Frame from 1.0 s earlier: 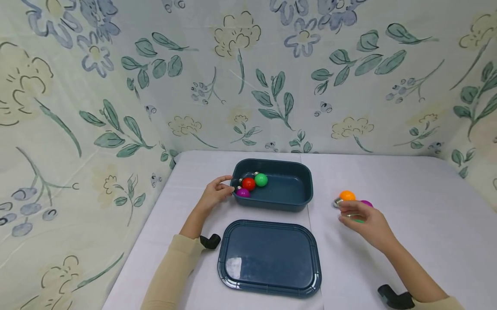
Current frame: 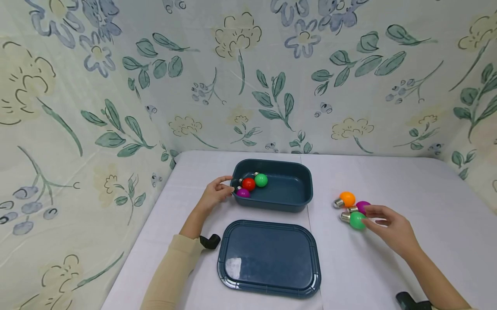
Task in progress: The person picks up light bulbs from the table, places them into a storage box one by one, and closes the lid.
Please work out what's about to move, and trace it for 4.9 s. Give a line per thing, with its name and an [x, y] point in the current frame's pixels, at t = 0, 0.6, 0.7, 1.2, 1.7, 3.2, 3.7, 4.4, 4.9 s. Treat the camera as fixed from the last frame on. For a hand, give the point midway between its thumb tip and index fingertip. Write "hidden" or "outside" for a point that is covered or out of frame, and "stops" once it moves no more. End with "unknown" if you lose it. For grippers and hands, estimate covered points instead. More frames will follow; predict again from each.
green light bulb: [356, 220] [356, 220] [356, 220] [355, 220] [354, 221] [342, 215] [334, 209] [318, 202] [309, 201]
right hand: [368, 215] [365, 217] [365, 217] [364, 220] [361, 223] [350, 216] [342, 209] [327, 202] [316, 200]

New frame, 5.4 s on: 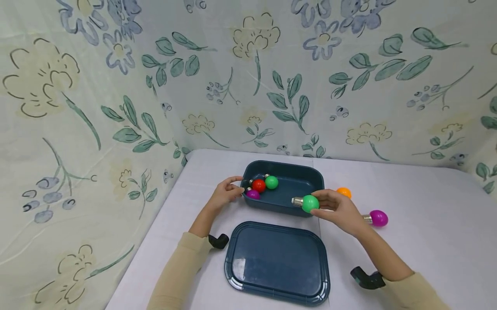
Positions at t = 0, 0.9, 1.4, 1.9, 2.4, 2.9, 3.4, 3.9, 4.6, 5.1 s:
green light bulb: [308, 203] [292, 197] [287, 191] [281, 190] [276, 193] stops
right hand: [316, 204] [299, 197] [293, 191] [288, 191] [281, 193] [279, 194] [279, 194] [288, 188] [306, 184] [322, 186]

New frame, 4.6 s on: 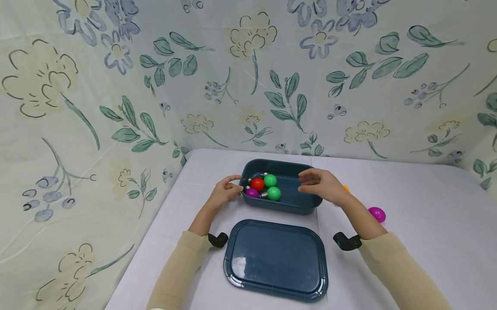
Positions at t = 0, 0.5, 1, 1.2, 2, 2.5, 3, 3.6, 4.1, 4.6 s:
orange light bulb: [346, 189] [346, 189] [346, 189] [346, 189] [346, 189] [346, 189] [339, 192] [337, 191] [340, 188] [338, 183]
right hand: [303, 182] [320, 184] [336, 185] [341, 185] [352, 183] [349, 183] [346, 186] [344, 188] [346, 184] [344, 179]

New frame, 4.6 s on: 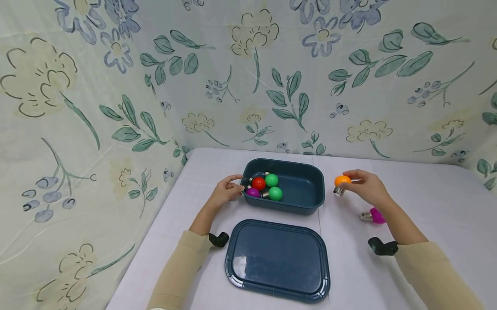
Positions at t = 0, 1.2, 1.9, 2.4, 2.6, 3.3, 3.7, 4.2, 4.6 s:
orange light bulb: [342, 183] [310, 183] [295, 187] [288, 187] [287, 187] stops
right hand: [346, 179] [314, 178] [300, 183] [293, 184] [291, 184] [288, 186] [288, 184] [295, 182] [299, 184]

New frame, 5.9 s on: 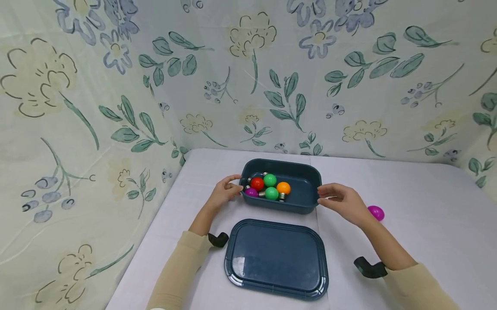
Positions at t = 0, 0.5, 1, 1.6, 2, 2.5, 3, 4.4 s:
purple light bulb: [375, 213] [375, 213] [375, 213] [375, 213] [375, 213] [372, 214] [373, 215] [348, 195]
right hand: [323, 195] [338, 194] [358, 197] [379, 200] [381, 201] [381, 207] [380, 212] [357, 193]

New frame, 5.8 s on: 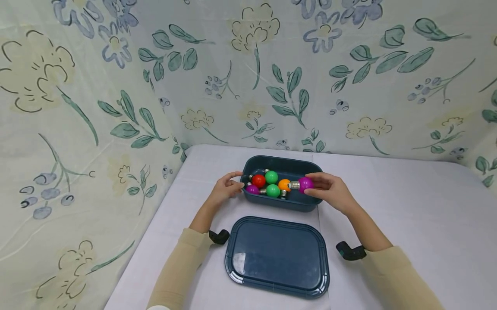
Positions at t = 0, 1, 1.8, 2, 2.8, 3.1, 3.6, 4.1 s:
purple light bulb: [304, 185] [290, 191] [288, 194] stops
left hand: [247, 179] [246, 179] [246, 179] [246, 179] [246, 179] [247, 179] [242, 180] [237, 188]
right hand: [310, 183] [294, 189] [293, 192] [293, 193] [293, 193] [297, 185] [318, 185] [330, 208]

